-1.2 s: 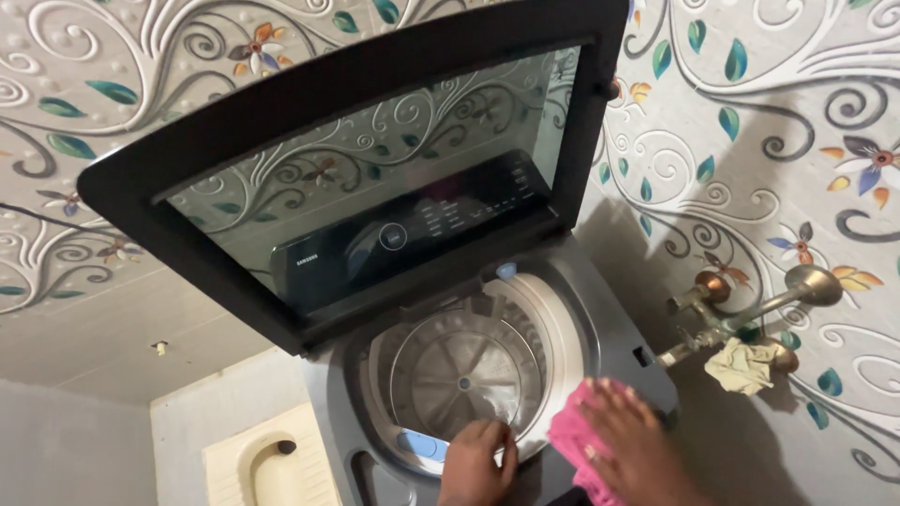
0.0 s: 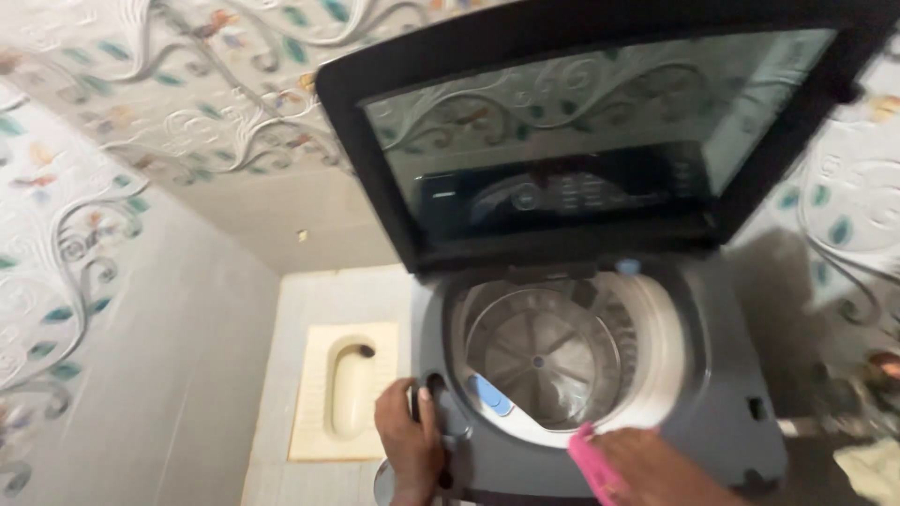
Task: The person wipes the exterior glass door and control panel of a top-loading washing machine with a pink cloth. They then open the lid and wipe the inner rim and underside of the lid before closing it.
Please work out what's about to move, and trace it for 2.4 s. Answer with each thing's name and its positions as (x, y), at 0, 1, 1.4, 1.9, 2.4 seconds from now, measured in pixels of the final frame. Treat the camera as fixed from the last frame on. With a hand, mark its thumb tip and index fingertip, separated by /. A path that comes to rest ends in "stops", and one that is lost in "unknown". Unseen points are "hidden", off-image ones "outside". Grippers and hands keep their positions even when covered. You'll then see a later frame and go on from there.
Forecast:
pink cloth: (593, 464) (415, 350) (428, 378) (477, 449) (456, 420)
left hand: (427, 393)/(419, 385) (383, 403)/(405, 399) (365, 416)/(391, 388) (375, 397)/(406, 384) (391, 391)/(412, 377)
right hand: (592, 477)/(589, 447) (391, 324)/(405, 270) (405, 384)/(398, 352) (513, 485)/(480, 461) (464, 462)/(451, 407)

